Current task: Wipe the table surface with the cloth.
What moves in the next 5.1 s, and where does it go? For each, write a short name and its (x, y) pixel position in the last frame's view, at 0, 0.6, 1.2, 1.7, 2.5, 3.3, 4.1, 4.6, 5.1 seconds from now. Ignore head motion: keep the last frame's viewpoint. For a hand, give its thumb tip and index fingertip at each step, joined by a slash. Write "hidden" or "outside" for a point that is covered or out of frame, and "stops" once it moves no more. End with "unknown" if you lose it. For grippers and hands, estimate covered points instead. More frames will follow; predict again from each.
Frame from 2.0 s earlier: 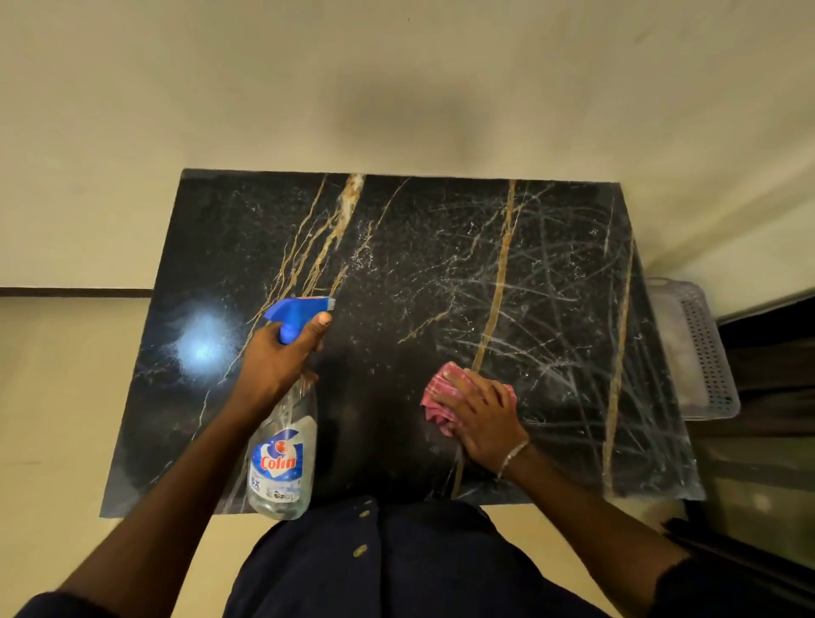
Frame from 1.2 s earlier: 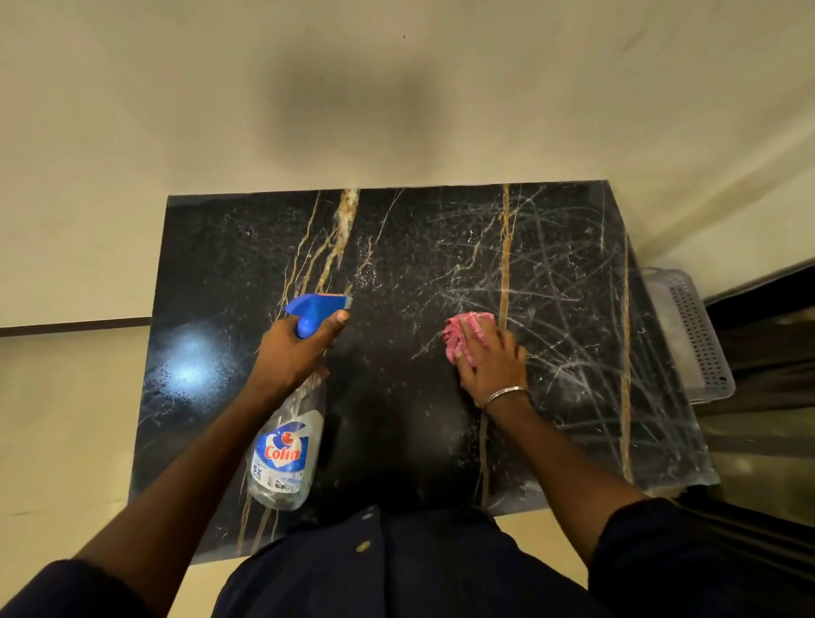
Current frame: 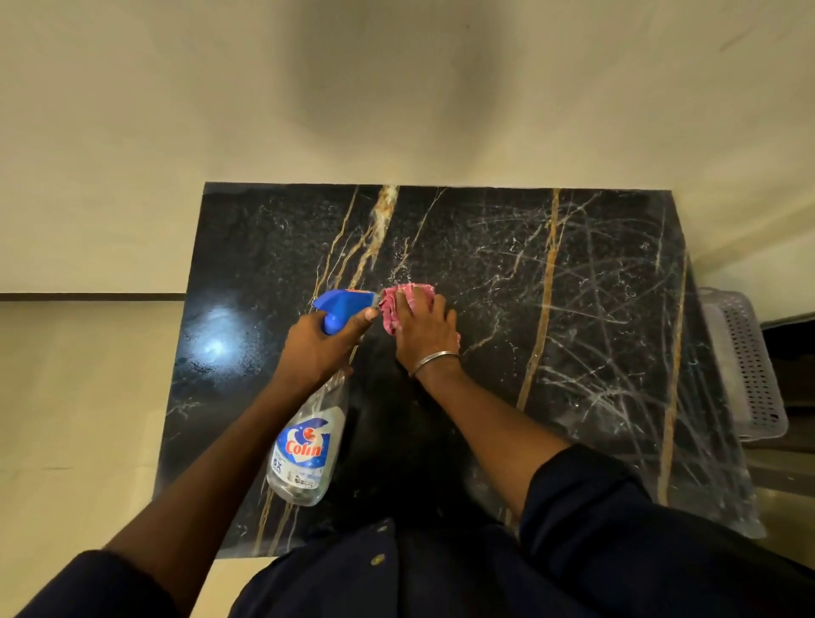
clear spray bottle with blue trigger head: (318, 401) (319, 387) (320, 374) (341, 368) (382, 336) (386, 316) (458, 337) (488, 362) (471, 355)
pink checked cloth: (410, 308) (472, 276) (518, 254) (450, 255) (470, 221) (494, 230) (548, 285) (582, 289) (580, 289)
left hand: (368, 310)/(354, 328) (365, 299)/(350, 322) (364, 289)/(351, 310) (381, 283)/(367, 307) (420, 252)/(403, 277) (427, 239)/(414, 259) (520, 262)/(495, 274) (549, 276)/(518, 297) (525, 288)/(488, 283)
right hand: (402, 331)/(403, 291) (452, 291)/(474, 259) (515, 281)/(520, 241) (458, 284)/(446, 240) (465, 249)/(464, 208) (496, 257)/(493, 214) (563, 267)/(527, 257) (603, 275)/(560, 265) (601, 274)/(556, 264)

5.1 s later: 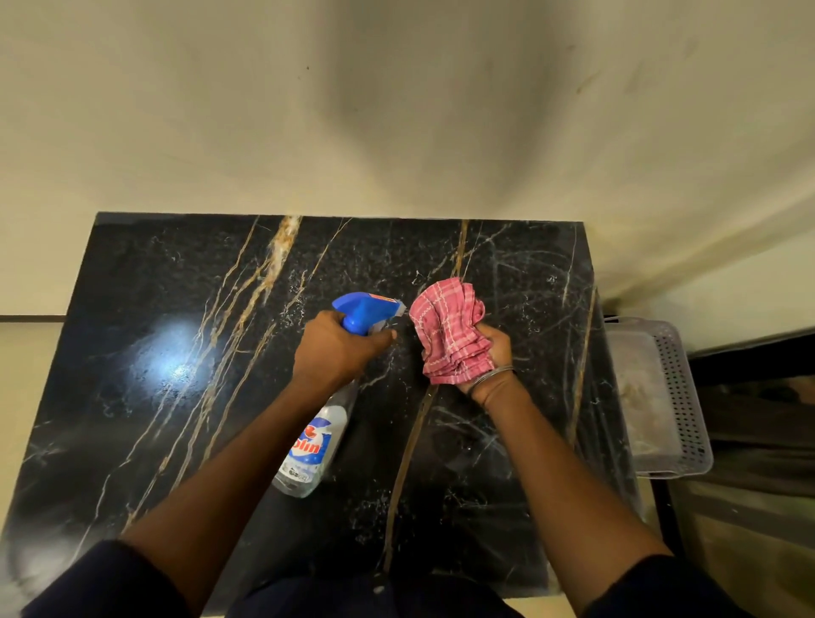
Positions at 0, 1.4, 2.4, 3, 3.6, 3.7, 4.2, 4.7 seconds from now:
clear spray bottle with blue trigger head: (331, 403) (343, 356) (356, 354) (356, 366) (345, 388) (344, 388) (349, 378) (350, 391)
pink checked cloth: (450, 331) (511, 257) (533, 241) (499, 267) (496, 289) (475, 295) (567, 291) (471, 319)
left hand: (390, 331)/(360, 324) (406, 291)/(380, 300) (415, 290)/(395, 296) (414, 302)/(396, 306) (399, 323)/(383, 322) (401, 326)/(386, 324) (406, 316)/(391, 313) (410, 325)/(394, 320)
right hand: (463, 318)/(433, 304) (501, 257)/(522, 240) (533, 247)/(542, 223) (488, 279)/(495, 255) (478, 294)/(498, 271) (454, 298)/(475, 277) (554, 310)/(575, 282) (463, 338)/(461, 305)

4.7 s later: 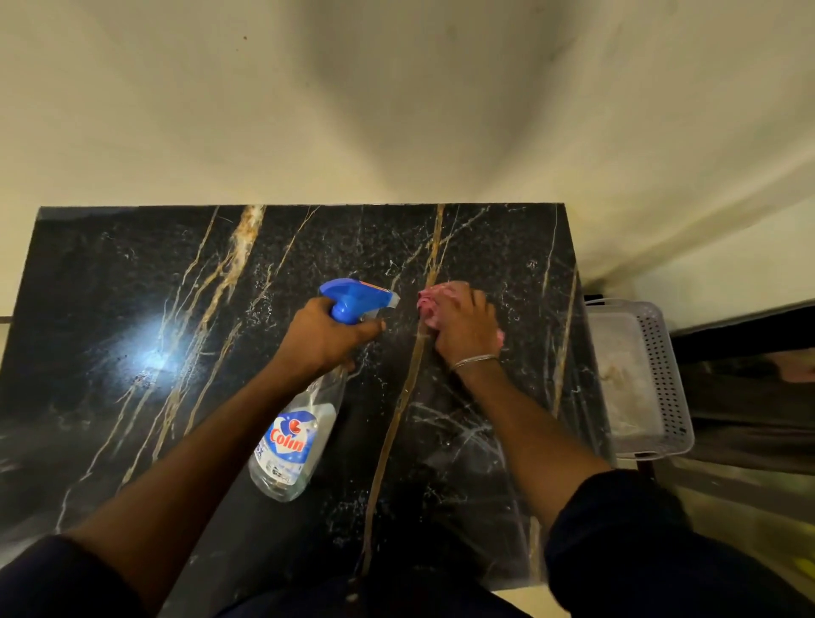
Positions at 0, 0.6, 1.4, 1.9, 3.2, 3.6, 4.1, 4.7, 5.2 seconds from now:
clear spray bottle with blue trigger head: (316, 395) (323, 406) (324, 443) (342, 460) (355, 496) (339, 507) (345, 513) (347, 508) (353, 515)
pink checked cloth: (448, 310) (469, 310) (478, 334) (550, 328) (507, 379) (418, 398) (560, 403) (503, 414) (514, 417)
left hand: (378, 323)/(362, 317) (389, 334)/(373, 330) (387, 368)/(371, 357) (407, 384)/(392, 378) (418, 414)/(406, 412) (402, 417)/(388, 418) (412, 424)/(397, 417) (415, 425)/(400, 414) (419, 435)/(404, 429)
right hand: (441, 330)/(438, 295) (450, 328)/(467, 297) (460, 340)/(470, 318) (545, 348)/(543, 319) (494, 395)/(508, 363) (412, 418)/(416, 383) (530, 398)/(548, 380) (485, 423)/(479, 405) (495, 421)/(495, 408)

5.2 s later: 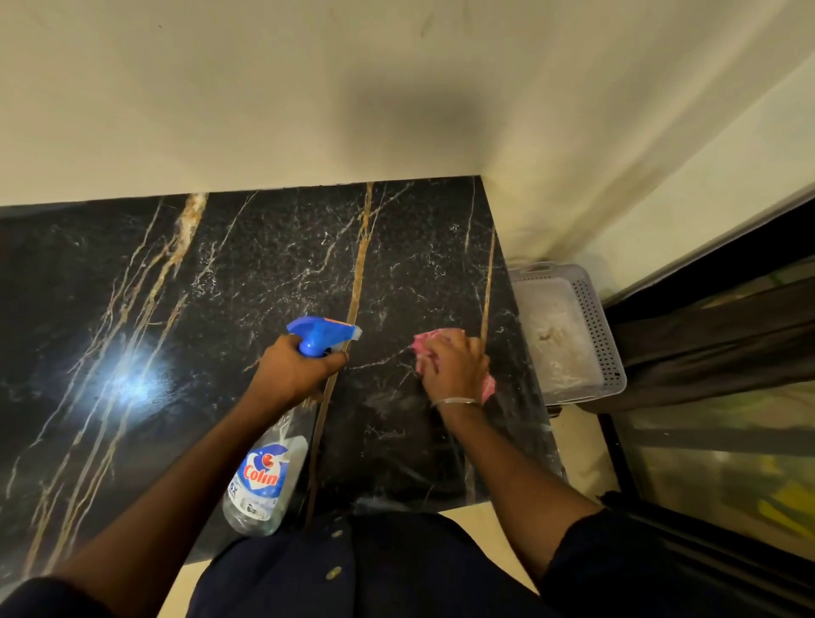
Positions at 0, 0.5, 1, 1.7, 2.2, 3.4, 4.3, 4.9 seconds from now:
clear spray bottle with blue trigger head: (283, 429) (302, 429) (287, 433) (240, 431) (238, 440) (242, 480) (193, 501) (187, 513)
pink checked cloth: (443, 354) (479, 359) (416, 374) (496, 392) (379, 412) (471, 416) (379, 444) (361, 472)
left hand: (342, 357)/(329, 356) (362, 358)/(350, 352) (347, 361)/(336, 356) (309, 364)/(303, 356) (305, 375)/(298, 365) (318, 415)/(311, 412) (281, 443)/(273, 431) (264, 447)/(255, 429)
right hand: (426, 359)/(426, 349) (474, 364)/(470, 348) (401, 380)/(405, 365) (494, 387)/(491, 372) (376, 421)/(371, 399) (463, 424)/(465, 401) (393, 417)/(370, 408) (374, 446)/(352, 436)

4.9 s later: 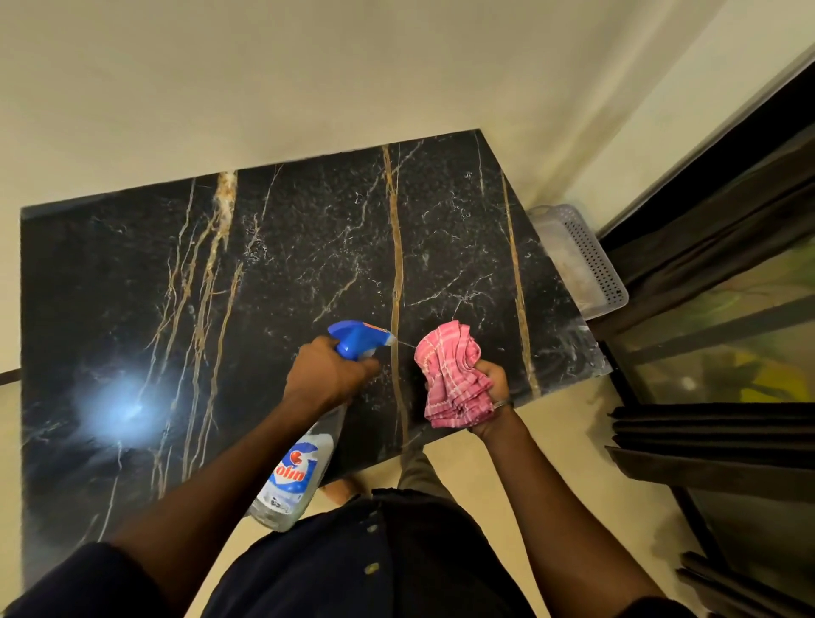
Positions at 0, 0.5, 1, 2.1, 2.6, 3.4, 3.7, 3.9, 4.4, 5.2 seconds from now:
clear spray bottle with blue trigger head: (316, 431) (308, 441) (309, 427) (382, 349) (396, 341) (408, 320) (419, 309) (424, 300) (423, 269) (420, 267)
pink checked cloth: (453, 375) (384, 417) (493, 386) (580, 327) (549, 288) (557, 311) (571, 327) (560, 311) (489, 183) (490, 186)
left hand: (371, 363)/(355, 354) (375, 364)/(346, 357) (375, 352)/(351, 348) (435, 277)/(413, 282) (442, 267)/(419, 274) (448, 249)/(428, 256) (465, 240)/(444, 250) (469, 232)/(451, 245) (470, 209)/(444, 227) (462, 206)/(442, 218)
right hand: (459, 353)/(440, 346) (377, 434)/(376, 402) (491, 395)/(491, 372) (572, 341)/(586, 319) (543, 305)/(547, 280) (559, 324)/(555, 304) (569, 339)/(567, 320) (558, 321)/(558, 302) (492, 190)/(490, 176) (489, 195)/(487, 178)

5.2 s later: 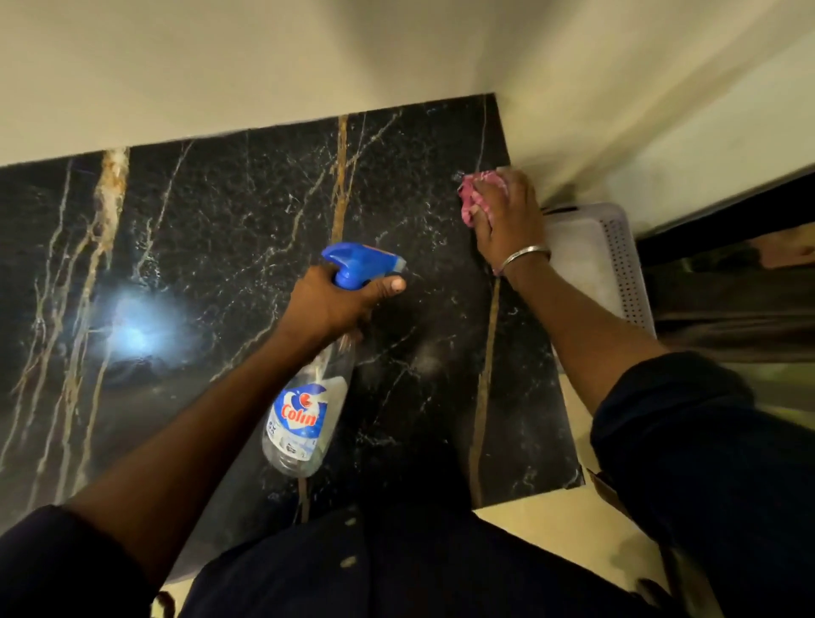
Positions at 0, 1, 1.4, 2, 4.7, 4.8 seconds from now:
clear spray bottle with blue trigger head: (321, 367) (329, 389) (336, 342) (315, 350) outside outside
pink checked cloth: (484, 199) (527, 387) (481, 206) (456, 128) (110, 546) (177, 528)
left hand: (398, 279)/(378, 278) (415, 313)/(395, 306) (405, 266)/(392, 260) (378, 271)/(365, 269) outside outside
right hand: (480, 213)/(483, 184) (518, 404)/(520, 366) (480, 218)/(475, 189) (457, 149)/(448, 119) (126, 591)/(75, 560) (186, 567)/(155, 528)

